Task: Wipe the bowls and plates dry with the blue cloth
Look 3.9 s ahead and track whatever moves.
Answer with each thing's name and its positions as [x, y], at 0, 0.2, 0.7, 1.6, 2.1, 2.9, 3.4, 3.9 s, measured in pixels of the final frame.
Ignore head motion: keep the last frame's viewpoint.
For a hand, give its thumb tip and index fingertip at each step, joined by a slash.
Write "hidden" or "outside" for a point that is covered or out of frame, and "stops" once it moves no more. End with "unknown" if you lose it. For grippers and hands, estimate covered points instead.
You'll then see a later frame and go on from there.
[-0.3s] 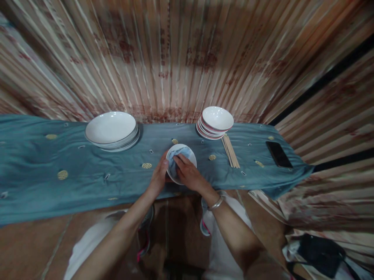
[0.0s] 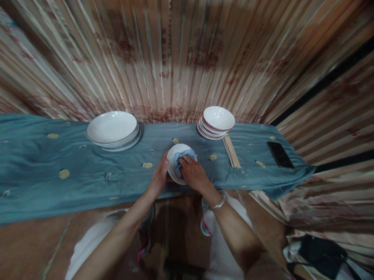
blue cloth: [183, 160] [184, 164] [181, 179] [176, 150] [187, 154] [187, 179] [173, 178] [173, 165]
right hand: [182, 168]/[178, 161] [183, 171]/[181, 168] [179, 178]/[173, 176] [178, 162]/[172, 146] [191, 161]/[187, 150] [187, 178]/[186, 179] [172, 175]/[169, 176] [172, 162]/[167, 154]

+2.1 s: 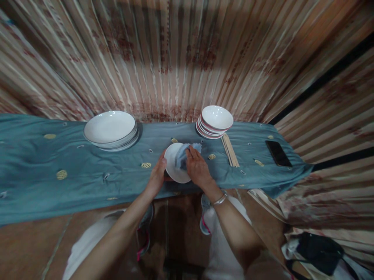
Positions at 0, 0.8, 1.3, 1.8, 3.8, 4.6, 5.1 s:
blue cloth: [185, 154] [185, 178] [172, 178] [171, 165] [176, 151] [188, 160] [186, 181]
right hand: [189, 161]/[186, 150] [186, 178]/[185, 178] [170, 175]/[168, 176] [170, 162]/[165, 154] [180, 151]/[176, 143] [192, 160]/[189, 161] [185, 177]/[185, 181]

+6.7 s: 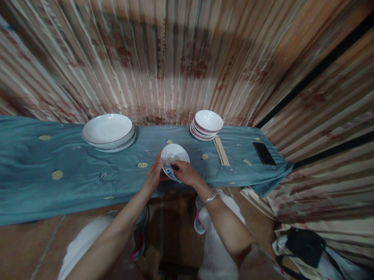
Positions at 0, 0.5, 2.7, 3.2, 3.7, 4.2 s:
blue cloth: [171, 172] [171, 160] [200, 150] [180, 151] [180, 148] [177, 149]
left hand: [163, 158]/[163, 151] [163, 158]/[163, 151] [172, 158]/[172, 159] [173, 152]/[173, 153] [173, 156]/[173, 156] [166, 154]/[167, 152]
right hand: [172, 171]/[168, 170] [172, 166]/[165, 160] [204, 145]/[202, 147] [175, 158]/[171, 145] [183, 146]/[179, 137] [180, 150]/[176, 139]

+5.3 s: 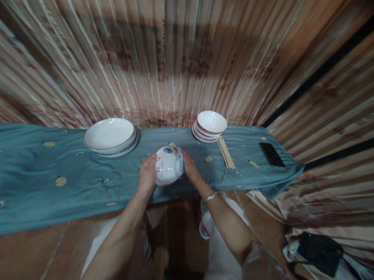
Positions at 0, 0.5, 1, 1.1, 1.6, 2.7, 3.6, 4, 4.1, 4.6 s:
white patterned bowl: [168, 165] [161, 167] [158, 164] [157, 164] [161, 162] hidden [178, 164] [172, 165] [170, 165] [167, 164]
blue cloth: [182, 163] [176, 163] [171, 171] [169, 173] [160, 170] [167, 154] [187, 151] [183, 154] [182, 150] [183, 161]
left hand: [158, 152]/[160, 161] [149, 153]/[151, 158] [146, 157]/[155, 152] [146, 157]/[155, 152] [148, 158]/[160, 153] unknown
right hand: [181, 151]/[174, 147] [179, 160]/[175, 154] [169, 181]/[175, 163] [168, 184]/[172, 165] [162, 182]/[153, 171] [172, 159]/[163, 150] [185, 147]/[177, 149] [181, 150]/[176, 152] [182, 150]/[176, 153] [185, 157]/[178, 157]

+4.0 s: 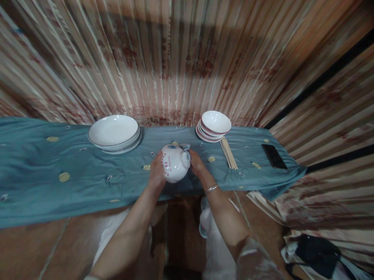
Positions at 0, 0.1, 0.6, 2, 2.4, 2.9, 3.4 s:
blue cloth: [186, 153] [185, 149] [186, 160] [166, 168] [163, 161] [167, 148] [182, 146]
left hand: [162, 152]/[167, 154] [159, 152]/[165, 151] [155, 152]/[165, 146] unknown
right hand: [185, 148]/[179, 151] [185, 149]/[179, 152] [188, 156]/[181, 156] [170, 178]/[160, 168] [164, 163]/[156, 156] [167, 143]/[163, 147] [178, 145]/[176, 150]

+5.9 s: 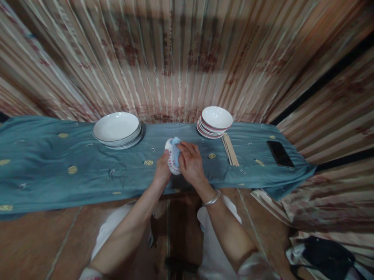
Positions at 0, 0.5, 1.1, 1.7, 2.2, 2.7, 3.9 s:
white patterned bowl: hidden hidden [173, 156] [174, 154] [179, 155] [184, 155] [179, 153]
blue cloth: [176, 152] [190, 153] [188, 163] [182, 170] [182, 160] [194, 154] [191, 162]
right hand: [181, 154]/[174, 146] [194, 148]/[187, 144] [192, 158]/[188, 157] [187, 163]/[185, 164] [186, 158]/[182, 153] [197, 146]/[192, 143] [193, 155]/[188, 152]

